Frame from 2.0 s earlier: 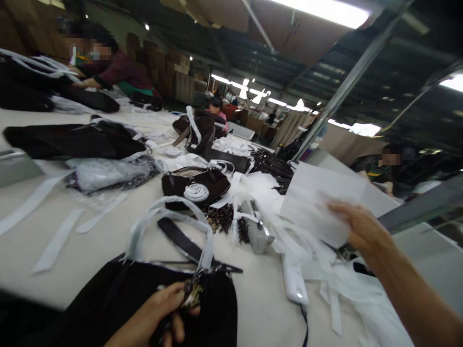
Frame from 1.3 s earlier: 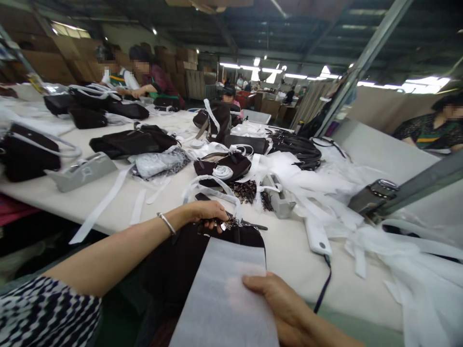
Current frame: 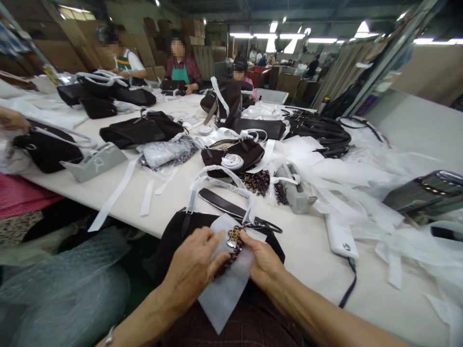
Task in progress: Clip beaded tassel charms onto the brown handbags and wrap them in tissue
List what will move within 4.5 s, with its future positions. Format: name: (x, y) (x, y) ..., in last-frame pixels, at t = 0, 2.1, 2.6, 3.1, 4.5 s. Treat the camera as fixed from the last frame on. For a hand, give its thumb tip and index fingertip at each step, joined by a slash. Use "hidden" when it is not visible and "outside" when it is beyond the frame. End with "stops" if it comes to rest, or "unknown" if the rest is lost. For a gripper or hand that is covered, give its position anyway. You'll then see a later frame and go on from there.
white tissue sheet: (226, 280) hidden hidden (231, 264) (219, 268)

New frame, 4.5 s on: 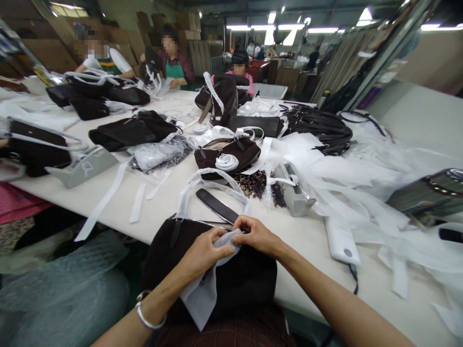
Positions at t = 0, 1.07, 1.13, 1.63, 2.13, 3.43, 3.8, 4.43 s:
white tissue sheet: (206, 284) (218, 264) (218, 265) (219, 264) (213, 266) (205, 274) (204, 275) (202, 257)
left hand: (230, 248)/(229, 236) (232, 245)/(229, 250) (232, 244)/(229, 250) (232, 244)/(228, 249) (231, 243)/(228, 248) (225, 240)/(222, 248) (225, 243)/(225, 243) (193, 261)/(201, 252)
right hand: (231, 241)/(234, 233) (307, 191)/(307, 197) (311, 190)/(310, 195) (304, 188)/(304, 194) (312, 210)/(312, 218) (230, 239)/(241, 241) (229, 248)/(223, 237) (225, 251)/(229, 241)

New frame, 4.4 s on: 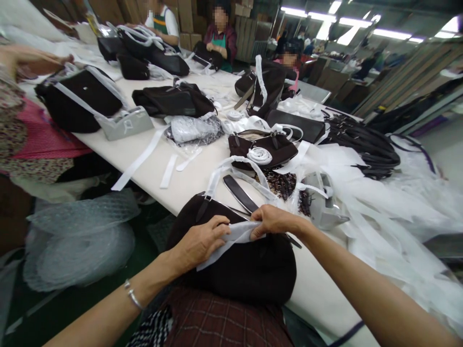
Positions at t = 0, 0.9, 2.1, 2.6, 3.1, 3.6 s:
white tissue sheet: (230, 238) (235, 232) (227, 241) (225, 247) (228, 246) (215, 248)
left hand: (222, 239)/(231, 233) (224, 241)/(222, 241) (226, 240)/(220, 245) (226, 247)/(220, 250) (224, 250)/(220, 249) (222, 247)/(218, 251)
right hand: (254, 240)/(256, 232) (254, 239)/(256, 233) (342, 193)/(334, 199) (349, 209)/(347, 213) (336, 232)/(339, 236) (223, 241)/(231, 234)

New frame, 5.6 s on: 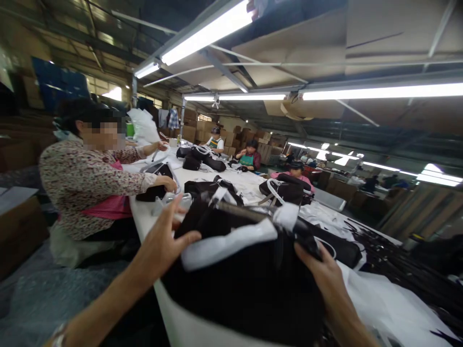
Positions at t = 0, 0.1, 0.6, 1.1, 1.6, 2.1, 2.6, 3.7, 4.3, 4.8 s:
dark brown handbag with wrapped handles: (246, 270) (236, 211) (213, 180) stops
white tissue sheet: (230, 243) (238, 204) hidden hidden hidden hidden hidden hidden hidden hidden
dark brown handbag with wrapped handles: (293, 271) (293, 271) (286, 262) (290, 265) (288, 260) outside outside outside outside outside
coiled white-wrapped strap: (290, 273) (290, 273) (290, 273) (291, 274) (268, 268) outside outside (254, 343) hidden hidden
left hand: (194, 235)/(178, 201) (197, 201)/(179, 170) (224, 302)/(229, 289) (225, 312)/(230, 298) (222, 294)/(225, 286) outside outside outside (265, 325)/(260, 321) (254, 327)/(257, 313)
right hand: (296, 247)/(296, 236) (285, 206)/(287, 201) (296, 234)/(296, 234) (317, 258)/(321, 260) (326, 241)/(327, 241) outside outside outside (273, 319)/(271, 333) (307, 332)/(299, 328)

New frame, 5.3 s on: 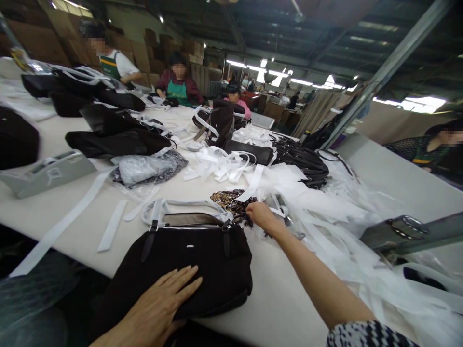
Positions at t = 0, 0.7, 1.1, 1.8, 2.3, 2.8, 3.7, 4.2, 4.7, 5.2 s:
dark brown handbag with wrapped handles: (181, 270) (181, 270) (181, 270) (181, 270) (181, 270) (181, 270) (181, 270) (181, 270) (185, 268) (188, 263)
beaded tassel charm: hidden (242, 201) (245, 215) (229, 286) (216, 305) (226, 293) (219, 306) (228, 303) (240, 261) (244, 238)
left hand: (174, 318)/(204, 281) (195, 281)/(204, 257) (213, 246)/(214, 217) (211, 295)/(222, 280) (217, 297)/(224, 288) (230, 302)/(224, 295) (214, 272)/(207, 268) (216, 272)/(208, 265) (201, 238)/(205, 235) (230, 227)/(228, 228)
right hand: (250, 212)/(248, 213) (250, 188)/(251, 191) (258, 198)/(254, 204) (263, 254)/(260, 254) (232, 276)/(228, 271) (226, 274)/(228, 281) (218, 285)/(207, 283) (220, 271)/(216, 278) (225, 242)/(228, 251) (237, 226)/(238, 232)

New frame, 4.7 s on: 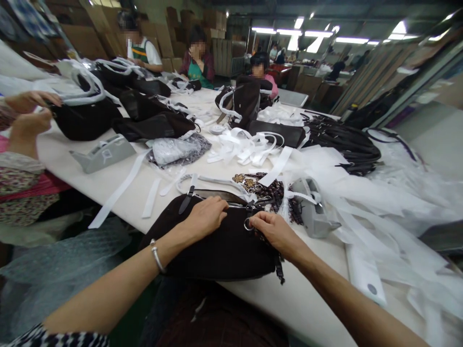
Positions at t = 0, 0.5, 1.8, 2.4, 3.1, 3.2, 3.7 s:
dark brown handbag with wrapped handles: (211, 239) (214, 235) (207, 244) (200, 246) stops
beaded tassel charm: (264, 239) (269, 219) (259, 225) (257, 237) (244, 242) (243, 247) (236, 237)
left hand: (226, 214)/(229, 212) (254, 208)/(251, 209) (249, 218)/(245, 213) (243, 228)/(243, 223) (250, 232)/(244, 233) (251, 230)/(245, 234) (246, 222)/(243, 229)
right hand: (249, 219)/(252, 229) (262, 207)/(262, 213) (249, 215)/(254, 220) (253, 238)/(256, 228) (241, 251)/(243, 250) (238, 255)/(241, 258) (300, 209)/(298, 215)

